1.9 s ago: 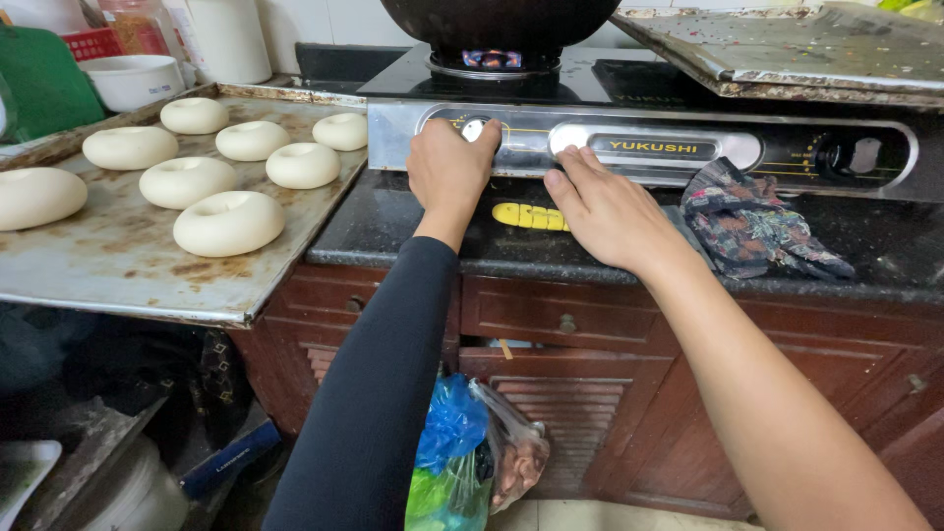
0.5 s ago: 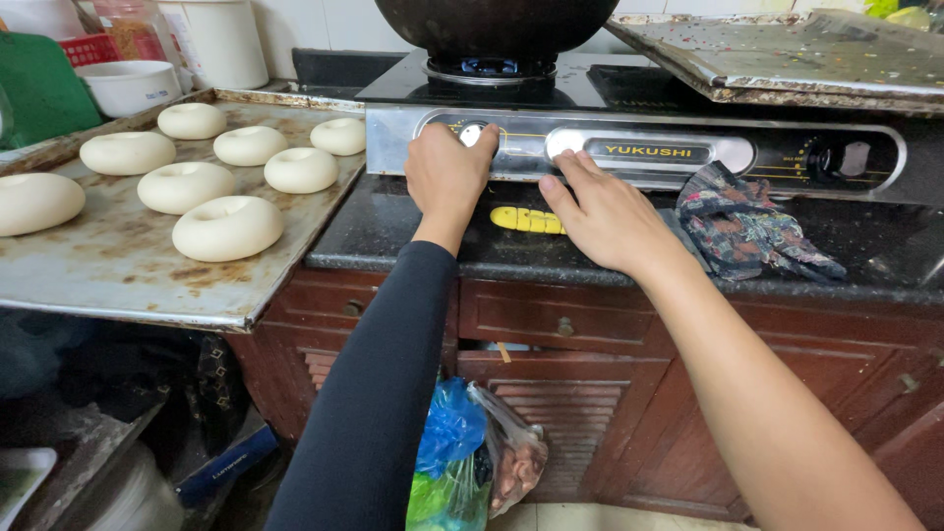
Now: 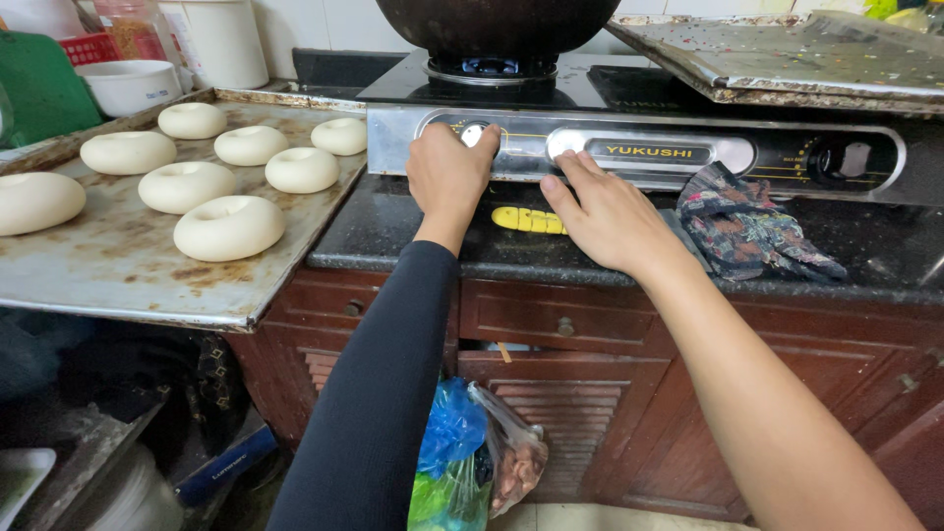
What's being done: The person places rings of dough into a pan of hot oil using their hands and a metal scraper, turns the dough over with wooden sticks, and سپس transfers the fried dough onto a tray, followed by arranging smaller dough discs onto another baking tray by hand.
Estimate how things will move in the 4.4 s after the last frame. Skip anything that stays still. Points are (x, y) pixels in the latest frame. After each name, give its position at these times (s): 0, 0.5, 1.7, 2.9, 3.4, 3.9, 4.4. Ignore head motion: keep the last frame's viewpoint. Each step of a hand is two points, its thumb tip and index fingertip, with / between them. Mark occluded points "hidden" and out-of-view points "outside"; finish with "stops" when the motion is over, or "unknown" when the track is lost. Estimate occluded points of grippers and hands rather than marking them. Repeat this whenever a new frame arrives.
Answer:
black and silver stove knob: (474, 137) (473, 138) (472, 137) (451, 170) stops
metal scraper with yellow handle: (561, 223) (561, 223) (561, 223) (561, 223) (588, 251) outside outside
left hand: (497, 130)/(461, 153) (497, 130)/(462, 155) (486, 118)/(456, 149) (613, 188)/(579, 167) (542, 252)/(561, 181) outside unknown
right hand: (548, 181)/(566, 151) (548, 181)/(565, 151) (548, 178)/(566, 151) (687, 100)/(642, 151) (759, 194)/(709, 233) outside outside

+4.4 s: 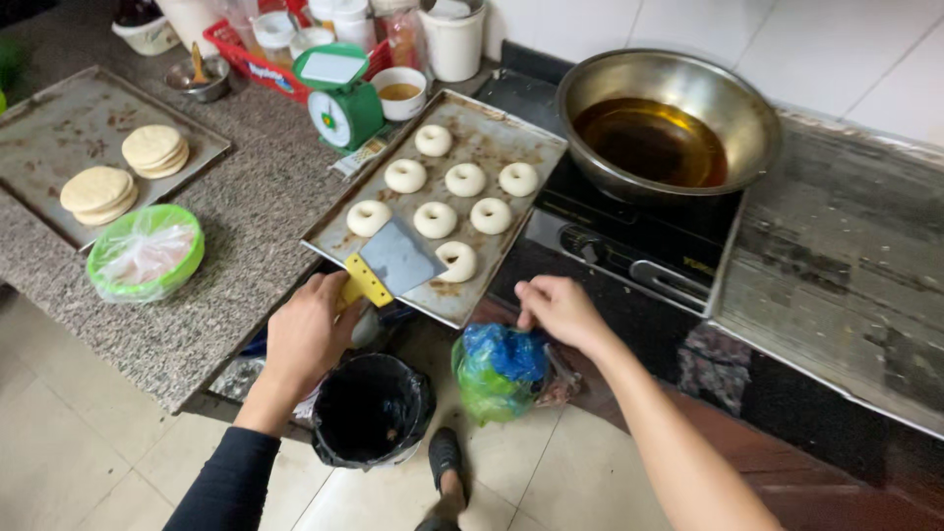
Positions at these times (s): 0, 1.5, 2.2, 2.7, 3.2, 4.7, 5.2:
metal scraper with yellow handle: (378, 273) (401, 273) (400, 215) (491, 122) (499, 129) (310, 239) (311, 241)
white dough ring: (456, 261) (444, 259) (462, 194) (620, 121) (620, 141) (615, 132) (615, 132)
left hand: (362, 302)/(345, 276) (379, 282)/(383, 270) (386, 229)/(378, 210) (484, 140)/(468, 117) (493, 144)/(479, 122) (299, 252)/(289, 237) (296, 255)/(292, 239)
right hand: (518, 288)/(524, 311) (435, 269)/(439, 251) (462, 188)/(469, 179) (616, 97)/(618, 106) (624, 137)/(625, 128) (358, 211)/(360, 198) (354, 233)/(358, 211)

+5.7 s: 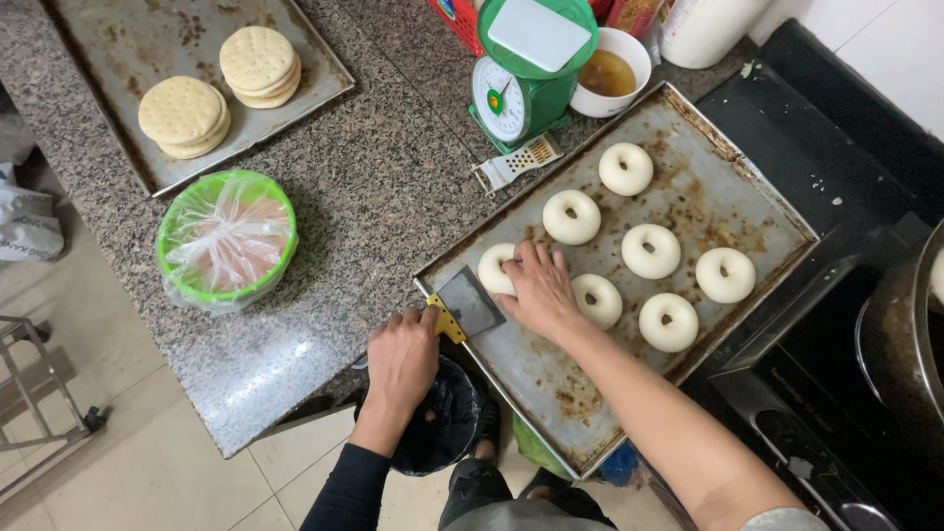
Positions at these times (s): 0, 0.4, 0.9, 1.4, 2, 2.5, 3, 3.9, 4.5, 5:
metal scraper with yellow handle: (454, 313) (466, 310) (515, 286) (868, 324) outside (924, 373) (678, 312) (521, 346) (543, 340) (547, 332)
white dough ring: (503, 268) (507, 265) (589, 233) outside outside outside outside stops
left hand: (428, 336)/(432, 315) (443, 333)/(444, 308) (495, 319)/(490, 280) (833, 362)/(829, 297) (942, 421)/(939, 356) (893, 412)/(880, 351) (659, 350)/(641, 304) (495, 368)/(502, 341) (517, 362)/(521, 340) (522, 356)/(524, 327)
right hand: (500, 299)/(508, 271) (505, 288)/(515, 259) (617, 273)/(630, 243) outside outside outside outside (576, 338)/(594, 311) (576, 333)/(587, 307) (598, 309)/(614, 292)

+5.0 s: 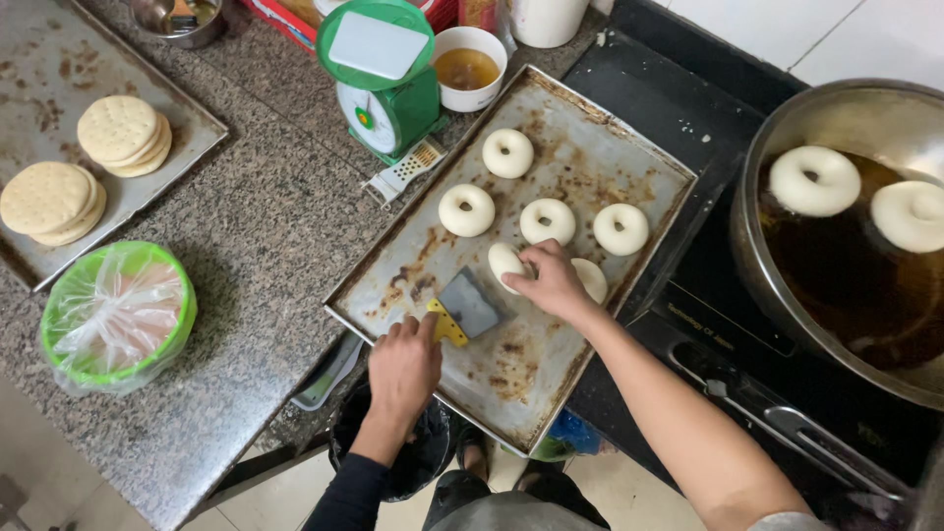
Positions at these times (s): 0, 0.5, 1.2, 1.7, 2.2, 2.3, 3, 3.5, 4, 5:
metal scraper with yellow handle: (454, 316) (542, 259) (731, 262) (717, 266) (690, 257) (657, 253) (479, 300) (492, 305) (509, 304) (498, 275)
white dough ring: (509, 267) (698, 204) (897, 284) (893, 296) (916, 286) stops
white dough ring: (587, 279) (587, 279) (587, 279) (587, 279) (587, 279) (587, 279) (571, 281) (569, 284) (567, 283) (564, 253)
left hand: (435, 345)/(431, 317) (525, 299)/(505, 256) (704, 303)/(696, 255) (695, 306)/(681, 259) (666, 297)/(652, 250) (636, 291)/(623, 246) (458, 327)/(457, 296) (468, 325)/(473, 301) (483, 317)/(491, 299) (474, 302)/(479, 267)
right hand: (506, 281)/(521, 261) (727, 237)/(725, 212) (928, 292)/(933, 285) (920, 324)/(932, 305) outside outside (557, 302)/(572, 282) (558, 310)/(572, 284) (555, 306)/(570, 284) (569, 263)/(583, 248)

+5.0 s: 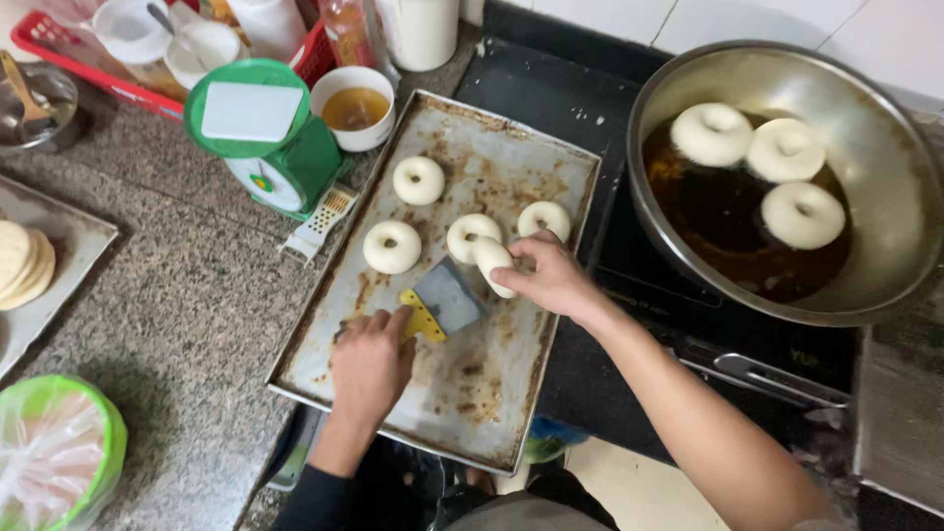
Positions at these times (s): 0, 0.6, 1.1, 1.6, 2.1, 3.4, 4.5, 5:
metal scraper with yellow handle: (429, 310) (567, 246) (600, 257) (575, 257) (417, 342) hidden hidden hidden
white dough ring: (496, 265) (739, 188) (722, 198) (729, 204) stops
left hand: (412, 342)/(408, 307) (542, 286)/(517, 245) (574, 296)/(552, 256) (553, 298)/(525, 260) (411, 375)/(384, 349) outside outside outside
right hand: (494, 279)/(506, 260) (750, 190)/(747, 188) (732, 215)/(735, 198) (739, 216)/(741, 191) (541, 277)/(548, 251) outside outside outside

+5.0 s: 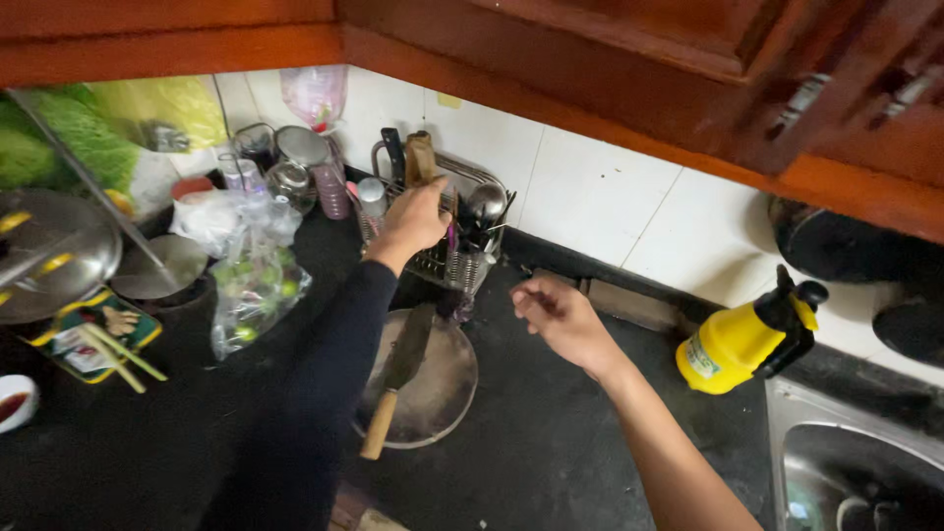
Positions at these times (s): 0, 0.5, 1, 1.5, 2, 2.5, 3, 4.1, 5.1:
wooden chopstick: hidden hidden (439, 200) (325, 342) outside hidden hidden hidden hidden
wooden chopstick: hidden hidden (442, 200) (328, 339) outside hidden hidden hidden hidden
left hand: (448, 213)/(443, 177) (446, 191)/(443, 189) (429, 169)/(435, 168) (248, 393)/(246, 387) outside unknown
right hand: (519, 300)/(512, 298) (518, 280)/(514, 286) (482, 281)/(475, 291) (385, 279)/(345, 297) outside unknown

